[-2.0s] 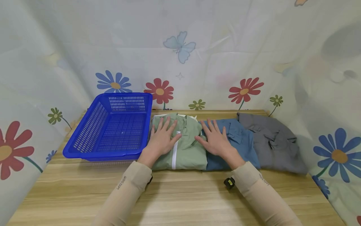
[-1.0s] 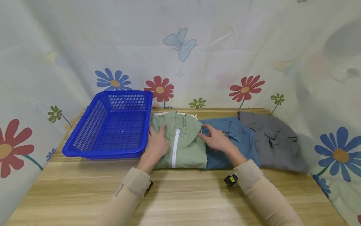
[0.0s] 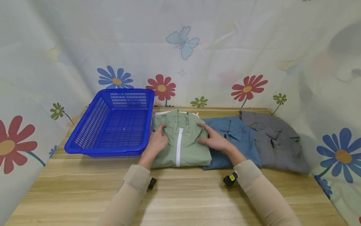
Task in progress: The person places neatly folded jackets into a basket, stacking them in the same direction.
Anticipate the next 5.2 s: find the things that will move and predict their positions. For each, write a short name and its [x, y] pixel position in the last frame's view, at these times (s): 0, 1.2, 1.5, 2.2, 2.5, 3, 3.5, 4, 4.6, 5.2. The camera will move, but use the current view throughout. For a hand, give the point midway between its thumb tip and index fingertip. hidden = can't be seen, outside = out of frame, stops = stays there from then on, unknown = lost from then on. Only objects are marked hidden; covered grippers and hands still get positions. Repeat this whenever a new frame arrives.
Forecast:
folded green jacket with white zipper: [181, 139] [188, 141] [192, 140] [195, 131] [192, 125] [185, 114] [172, 103] [150, 97] [124, 97] [113, 107]
left hand: [162, 128] [164, 134] [167, 135] [170, 123] [166, 116] [158, 106] [146, 94] [125, 89] [99, 89] [94, 100]
right hand: [193, 130] [200, 133] [202, 131] [206, 123] [205, 117] [200, 106] [190, 95] [170, 89] [146, 89] [133, 100]

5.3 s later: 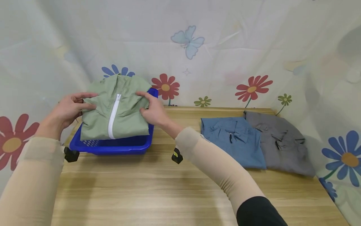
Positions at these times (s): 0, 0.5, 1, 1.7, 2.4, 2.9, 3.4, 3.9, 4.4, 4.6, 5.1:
folded green jacket with white zipper: [116, 109] [118, 115] [120, 122] [123, 124] [133, 124] stops
folded blue jacket: [233, 143] [233, 143] [233, 143] [233, 143] [233, 143] [233, 143] [233, 143] [230, 143] [221, 142] [217, 141] [216, 141]
blue plastic basket: [118, 141] [118, 141] [118, 141] [118, 141] [131, 121] stops
left hand: [98, 101] [100, 106] [100, 105] [112, 115] [123, 113] [145, 111] [191, 132] [199, 136] [193, 132] stops
right hand: [137, 101] [137, 107] [142, 108] [144, 116] [155, 116] [164, 114] [200, 126] [225, 137] [215, 136] [212, 135] [229, 135]

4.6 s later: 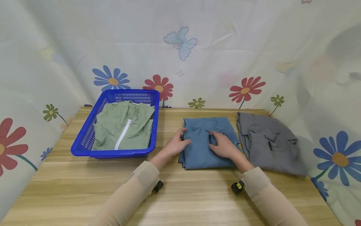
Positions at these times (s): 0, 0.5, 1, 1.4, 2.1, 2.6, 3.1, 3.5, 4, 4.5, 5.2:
folded blue jacket: [210, 143] [210, 142] [211, 142] [210, 143] [210, 145] [209, 146] [209, 141] [204, 135] [191, 124] [169, 114] [140, 112]
left hand: [185, 133] [185, 133] [185, 131] [184, 130] [183, 137] [183, 137] [182, 132] [177, 124] [162, 115] [142, 106] [116, 106]
right hand: [206, 136] [223, 136] [222, 137] [222, 137] [224, 140] [224, 140] [224, 136] [221, 129] [210, 117] [191, 107] [162, 104]

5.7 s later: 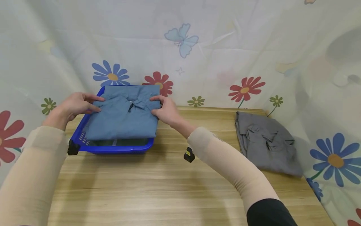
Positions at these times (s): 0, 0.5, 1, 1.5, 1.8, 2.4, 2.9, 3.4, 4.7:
folded blue jacket: [126, 113] [123, 116] [121, 119] stops
left hand: [102, 104] [99, 107] [99, 107] [103, 106] [113, 107] [133, 111] [148, 118] [162, 126] [184, 152]
right hand: [148, 106] [146, 109] [146, 111] [155, 108] [161, 114] [178, 128] [195, 135] [221, 136] [243, 135]

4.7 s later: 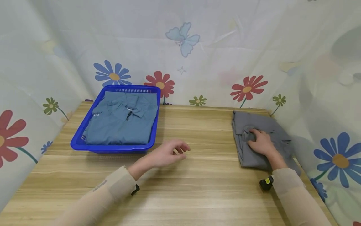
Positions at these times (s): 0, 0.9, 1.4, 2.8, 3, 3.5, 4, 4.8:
folded gray jacket: [262, 142] [243, 140] [232, 141] [209, 145] [208, 145] [204, 147] stops
left hand: [184, 152] [187, 151] [187, 146] [184, 134] [185, 133] [188, 137] stops
right hand: [245, 134] [227, 134] [218, 134] [198, 137] [197, 137] [195, 136] [210, 134] [215, 140]

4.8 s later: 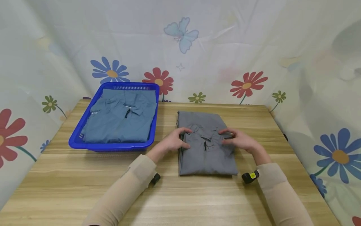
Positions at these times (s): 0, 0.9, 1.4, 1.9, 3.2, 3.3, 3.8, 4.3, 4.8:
folded gray jacket: [205, 143] [204, 144] [203, 144] [203, 137] [178, 118] [174, 117] [155, 112] [139, 110] [126, 111]
left hand: [188, 138] [185, 136] [185, 134] [183, 127] [156, 107] [152, 106] [135, 102] [122, 100] [111, 100]
right hand: [215, 137] [215, 139] [215, 137] [216, 131] [193, 111] [190, 110] [172, 104] [157, 103] [145, 103]

